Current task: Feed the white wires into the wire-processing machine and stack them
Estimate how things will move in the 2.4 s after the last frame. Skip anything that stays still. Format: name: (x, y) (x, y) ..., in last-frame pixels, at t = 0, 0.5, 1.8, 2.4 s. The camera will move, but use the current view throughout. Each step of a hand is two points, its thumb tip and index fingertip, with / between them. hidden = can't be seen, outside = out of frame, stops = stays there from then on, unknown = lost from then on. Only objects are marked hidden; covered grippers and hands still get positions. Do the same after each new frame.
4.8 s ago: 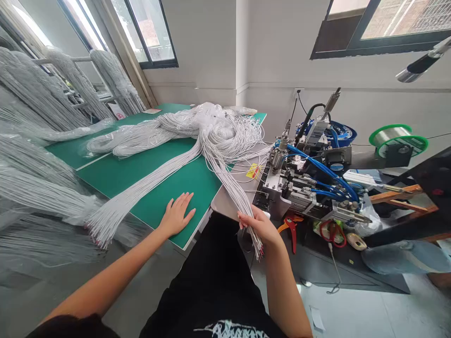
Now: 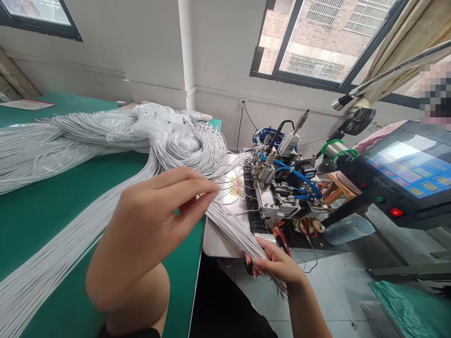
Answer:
left hand: (216, 192)/(218, 196) (214, 202)/(221, 201) (258, 242)/(260, 237) (257, 248)/(267, 238)
right hand: (255, 263)/(247, 254) (255, 262)/(248, 256) (272, 268)/(262, 262) (290, 250)/(286, 248)

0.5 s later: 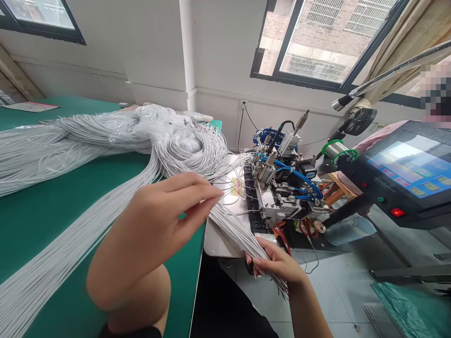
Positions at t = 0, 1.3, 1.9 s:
left hand: (215, 200)/(222, 200) (258, 242)/(261, 237) (258, 247)/(268, 238)
right hand: (256, 262)/(248, 255) (273, 267)/(262, 261) (291, 250)/(286, 248)

